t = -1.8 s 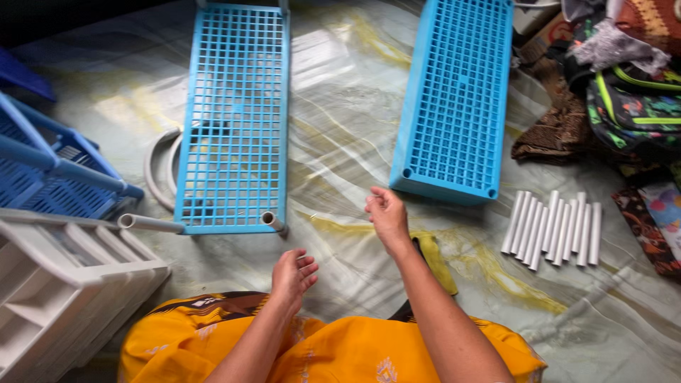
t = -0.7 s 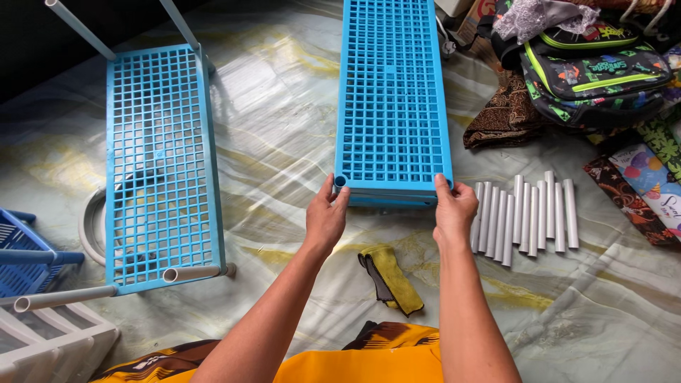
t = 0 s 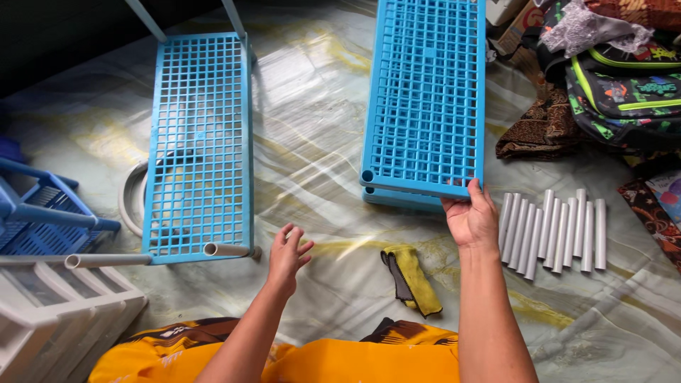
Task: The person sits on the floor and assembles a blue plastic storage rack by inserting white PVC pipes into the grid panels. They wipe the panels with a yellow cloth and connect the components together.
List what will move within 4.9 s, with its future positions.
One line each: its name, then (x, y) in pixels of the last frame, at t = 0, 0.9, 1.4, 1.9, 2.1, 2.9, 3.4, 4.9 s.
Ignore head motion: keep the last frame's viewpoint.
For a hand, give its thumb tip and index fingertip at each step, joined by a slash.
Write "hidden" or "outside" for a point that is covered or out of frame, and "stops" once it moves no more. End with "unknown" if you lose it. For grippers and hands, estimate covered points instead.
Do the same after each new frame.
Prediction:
blue plastic grid panel: (429, 53) (309, 161) (340, 166) (347, 159) (344, 162) (333, 165) (328, 171) (325, 171)
yellow and dark grey cloth: (412, 280) (412, 280) (412, 280) (411, 268) (375, 249) (296, 286) (327, 281) (329, 256)
left hand: (297, 229)/(292, 224) (270, 253)/(264, 235) (298, 252)/(292, 233) (290, 247)/(287, 234) (295, 268)/(288, 244) (297, 280)/(298, 261) (292, 282)/(296, 266) (289, 288)/(289, 266)
right hand: (475, 178)/(470, 170) (362, 265)/(365, 260) (403, 237)/(420, 229) (413, 255)/(424, 235) (388, 245)/(392, 226) (310, 300)/(303, 277) (335, 295)/(335, 269) (342, 275)/(335, 248)

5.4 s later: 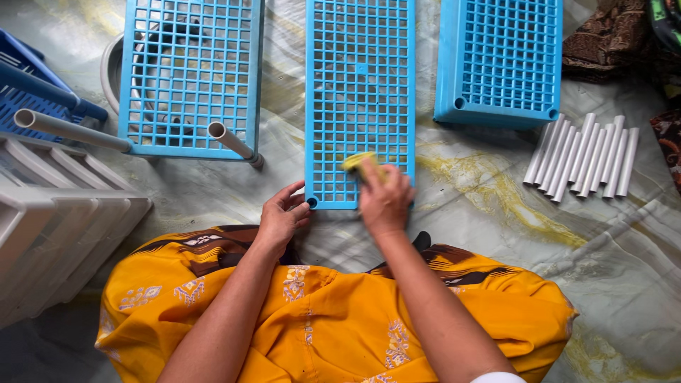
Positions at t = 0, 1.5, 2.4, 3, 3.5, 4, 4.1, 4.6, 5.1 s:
blue plastic grid panel: (362, 69) (363, 68) (362, 73) (366, 75) (364, 79) (354, 90) (353, 92) (355, 94) (357, 99)
yellow and dark grey cloth: (364, 167) (410, 157) (374, 154) (344, 134) (395, 160) (359, 145) (306, 160) (308, 143) (355, 128)
left hand: (307, 205)/(306, 181) (307, 203)/(304, 176) (315, 211)/(313, 187) (317, 209)/(312, 190) (318, 203)/(307, 187) (313, 196)/(302, 165) (313, 196)/(305, 175) (318, 196)/(302, 165) (320, 188)/(307, 158)
right hand: (367, 187)/(367, 158) (410, 168)/(421, 139) (377, 169)/(377, 140) (340, 159)/(342, 123) (385, 179)/(406, 153) (356, 167)/(364, 140) (319, 182)/(313, 152) (314, 169)/(307, 138) (355, 153)/(358, 122)

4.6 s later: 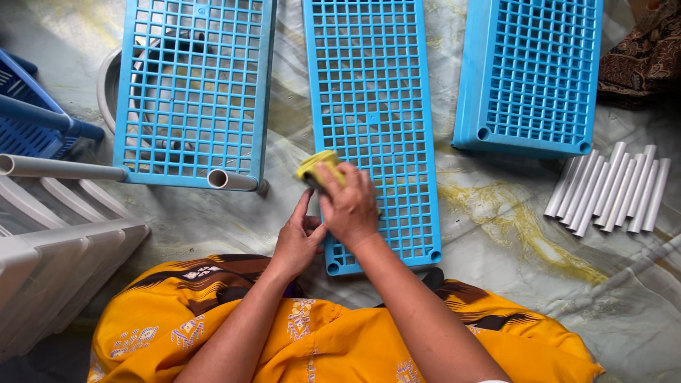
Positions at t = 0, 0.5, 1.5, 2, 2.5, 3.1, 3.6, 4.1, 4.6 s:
blue plastic grid panel: (372, 118) (374, 124) (371, 122) (372, 135) (373, 130) (378, 138) (382, 143) stops
yellow and dark grey cloth: (320, 170) (371, 155) (322, 162) (324, 156) (354, 125) (321, 148) (353, 112) (387, 101) (412, 79)
left hand: (328, 225)/(312, 190) (331, 217)/(318, 184) (328, 204)/(316, 171) (327, 202)/(309, 162) (343, 207)/(323, 169) (338, 195)/(316, 155) (342, 197)/(321, 156) (340, 186)/(318, 139) (340, 184)/(316, 138)
right hand: (325, 197)/(320, 165) (370, 180)/(375, 148) (335, 185)/(330, 149) (339, 178)/(331, 141) (356, 150)/(357, 112) (330, 168)/(326, 133) (346, 142)/(359, 108) (372, 126)/(390, 92) (396, 106)/(413, 73)

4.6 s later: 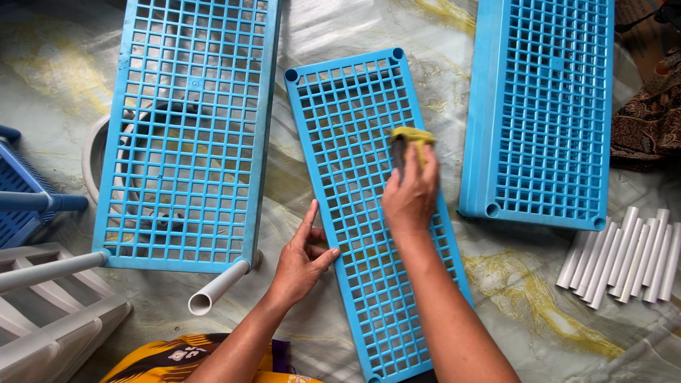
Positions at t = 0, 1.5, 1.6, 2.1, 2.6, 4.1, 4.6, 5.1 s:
yellow and dark grey cloth: (410, 147) (363, 151) (307, 173) (414, 115) (360, 100) (376, 109) (341, 101) (291, 75)
right hand: (394, 172)/(410, 141) (363, 182)/(367, 144) (319, 201)/(303, 170) (409, 137)/(420, 100) (365, 133)/(361, 93) (372, 135)/(381, 103) (338, 128)/(336, 92) (297, 106)/(283, 67)

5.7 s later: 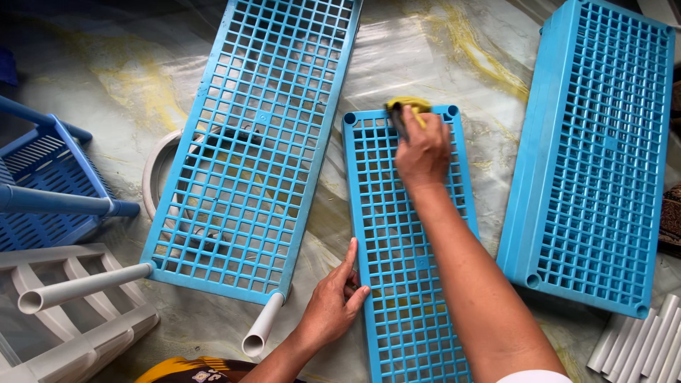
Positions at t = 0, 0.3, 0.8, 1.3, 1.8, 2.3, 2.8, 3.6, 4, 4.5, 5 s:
blue plastic grid panel: (421, 262) (420, 262) (419, 263) (418, 254) (434, 281) (463, 356) (450, 366) (463, 341) (463, 340) (518, 324) outside
yellow and dark grey cloth: (406, 113) (432, 110) (445, 117) (443, 211) (440, 348) outside outside outside (479, 253) (582, 229) outside
left hand: (367, 290)/(353, 238) (367, 291)/(350, 238) (366, 290)/(350, 237) (369, 314)/(355, 267) (418, 342)/(405, 290) outside outside outside outside outside (377, 232)/(409, 256)
right hand: (408, 139)/(408, 107) (424, 124)/(438, 96) (440, 136)/(448, 109) (441, 231)/(451, 203) (434, 373)/(446, 331) outside outside outside (475, 268)/(493, 246) (569, 274)/(609, 222) outside

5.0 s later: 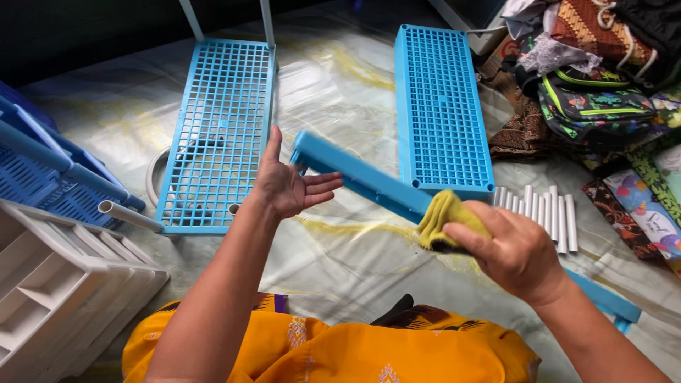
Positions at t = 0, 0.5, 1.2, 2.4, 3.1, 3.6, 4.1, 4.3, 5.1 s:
blue plastic grid panel: (447, 218) (459, 153) (343, 111) (365, 163) (365, 167) (346, 153) (348, 161) (351, 158) (349, 169)
yellow and dark grey cloth: (449, 223) (427, 213) (428, 205) (422, 246) (403, 252) (366, 281) (356, 277) (359, 257) (353, 151)
left hand: (280, 135)/(315, 165) (278, 190)/(298, 182) (247, 245)/(297, 191) (335, 209)/(334, 191) (343, 212)/(346, 198) (349, 226)/(348, 202) (328, 232)/(351, 226) (330, 238)/(356, 233) (385, 273)/(364, 236)
right hand: (461, 231)/(446, 220) (433, 230)/(427, 215) (406, 222)/(424, 185) (408, 266)/(427, 245) (389, 261)/(418, 242) (367, 292)/(372, 264) (353, 293)/(360, 264) (356, 270)/(363, 243) (345, 172)/(370, 135)

